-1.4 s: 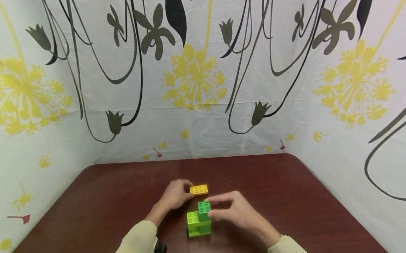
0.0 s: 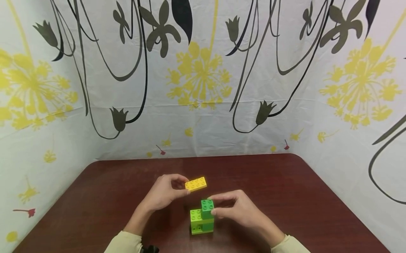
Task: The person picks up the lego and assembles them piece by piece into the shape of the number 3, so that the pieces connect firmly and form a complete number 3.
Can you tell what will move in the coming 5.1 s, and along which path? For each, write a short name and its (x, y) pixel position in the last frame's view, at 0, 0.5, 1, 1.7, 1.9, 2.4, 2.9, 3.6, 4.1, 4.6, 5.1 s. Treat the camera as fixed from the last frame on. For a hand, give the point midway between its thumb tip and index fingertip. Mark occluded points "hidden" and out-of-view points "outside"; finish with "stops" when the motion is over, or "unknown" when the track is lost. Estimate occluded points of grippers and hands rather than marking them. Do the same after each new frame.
flat yellow lego brick: (195, 184) (196, 184) (198, 186) (199, 187) (199, 186) (198, 189) (197, 193) (198, 196) (200, 200) (200, 202) (201, 203)
left hand: (193, 188) (194, 188) (195, 189) (196, 191) (196, 191) (194, 193) (193, 197) (195, 201) (196, 203) (196, 205) (197, 207)

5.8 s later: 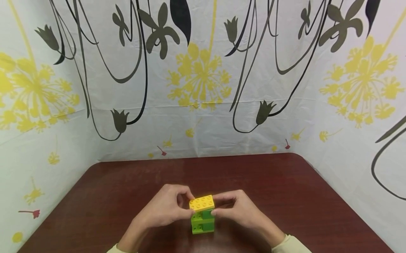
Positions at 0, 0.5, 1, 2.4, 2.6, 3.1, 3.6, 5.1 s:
flat yellow lego brick: (202, 204) (202, 204) (202, 203) (202, 205) (202, 205) (202, 204) (203, 205) (200, 187)
green and lime lego stack: (204, 221) (203, 222) (203, 222) (203, 222) (204, 222) (203, 222) (203, 222) (204, 210)
left hand: (198, 209) (198, 208) (197, 208) (198, 209) (198, 209) (198, 211) (197, 221) (196, 208)

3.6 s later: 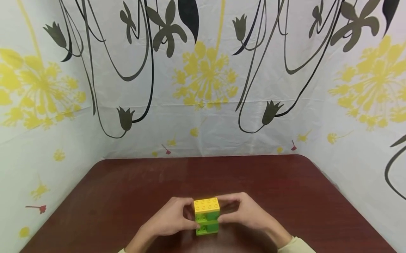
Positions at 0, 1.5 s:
flat yellow lego brick: (207, 205) (205, 187)
green and lime lego stack: (207, 223) (208, 211)
left hand: (201, 222) (200, 208)

